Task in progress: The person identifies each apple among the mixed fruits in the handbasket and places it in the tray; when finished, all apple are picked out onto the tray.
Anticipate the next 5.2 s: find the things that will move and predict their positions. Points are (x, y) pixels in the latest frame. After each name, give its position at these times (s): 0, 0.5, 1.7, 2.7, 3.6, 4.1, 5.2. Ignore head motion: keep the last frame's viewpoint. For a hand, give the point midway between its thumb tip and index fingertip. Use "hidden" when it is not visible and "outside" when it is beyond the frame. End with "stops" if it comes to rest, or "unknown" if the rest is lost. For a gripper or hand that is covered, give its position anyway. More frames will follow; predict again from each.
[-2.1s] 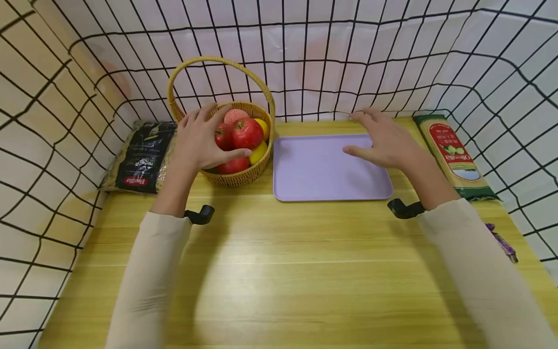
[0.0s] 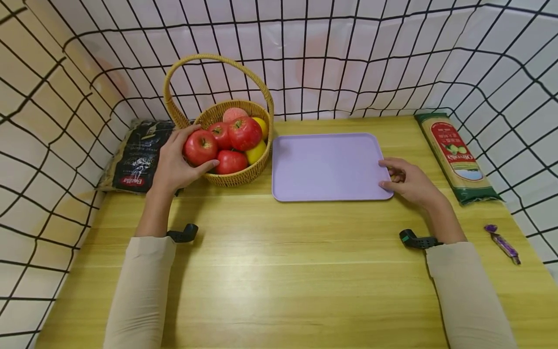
red apple: (201, 147) (203, 146) (264, 140) (304, 136) stops
left hand: (213, 144) (216, 142) (277, 137) (312, 131) (313, 135) (308, 141) (248, 130)

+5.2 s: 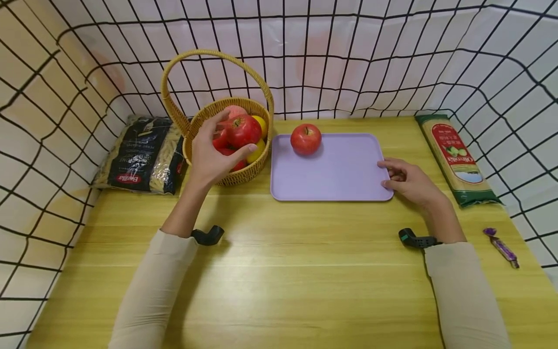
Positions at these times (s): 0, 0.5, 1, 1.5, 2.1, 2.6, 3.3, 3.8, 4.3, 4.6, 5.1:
red apple: (244, 131) (244, 131) (244, 131) (243, 130) (244, 130) (244, 128) (269, 137) (297, 143) (326, 149) (340, 146) (347, 143)
left hand: (246, 128) (240, 127) (243, 126) (250, 126) (253, 127) (254, 125) (277, 133) (305, 140) (335, 146) (347, 144) (352, 140)

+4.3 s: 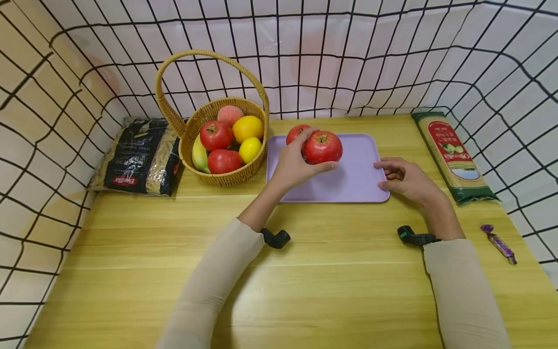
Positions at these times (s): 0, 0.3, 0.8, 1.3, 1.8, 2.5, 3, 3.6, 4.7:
red apple: (323, 148) (337, 145) (343, 142) stops
left hand: (331, 145) (344, 142) (348, 138) (349, 138) (350, 139) (300, 138) (242, 130) (225, 130) (224, 127)

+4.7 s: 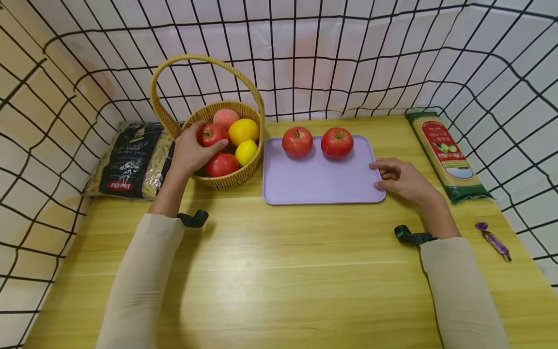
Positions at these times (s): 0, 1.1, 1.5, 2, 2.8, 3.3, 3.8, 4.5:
red apple: (212, 138) (212, 134) (211, 131) (223, 135) (276, 150) (296, 163) (298, 169) (297, 173)
left hand: (219, 130) (222, 129) (222, 124) (232, 127) (288, 145) (307, 158) (307, 166) (307, 169)

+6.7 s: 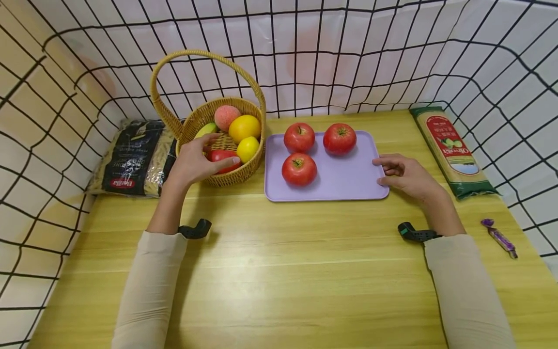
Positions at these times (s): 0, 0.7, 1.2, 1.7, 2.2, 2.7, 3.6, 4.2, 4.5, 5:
red apple: (224, 161) (224, 159) (224, 159) (224, 158) (224, 148) (228, 141) (293, 146) (328, 156) (339, 160) (352, 167)
left hand: (232, 147) (235, 149) (236, 154) (237, 153) (237, 144) (241, 135) (309, 143) (341, 150) (350, 153) (364, 162)

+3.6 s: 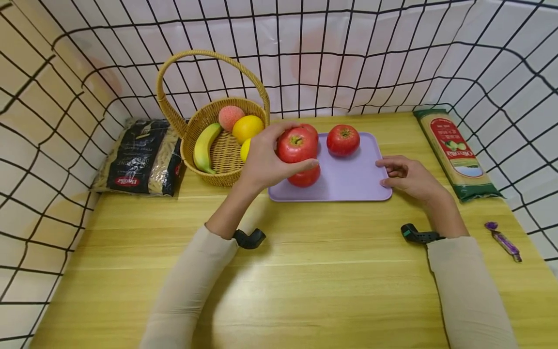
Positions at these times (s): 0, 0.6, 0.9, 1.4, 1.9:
red apple: (297, 146) (332, 156) (343, 160) (355, 168) (351, 168)
left hand: (313, 143) (344, 151) (354, 155) (367, 163) (362, 164)

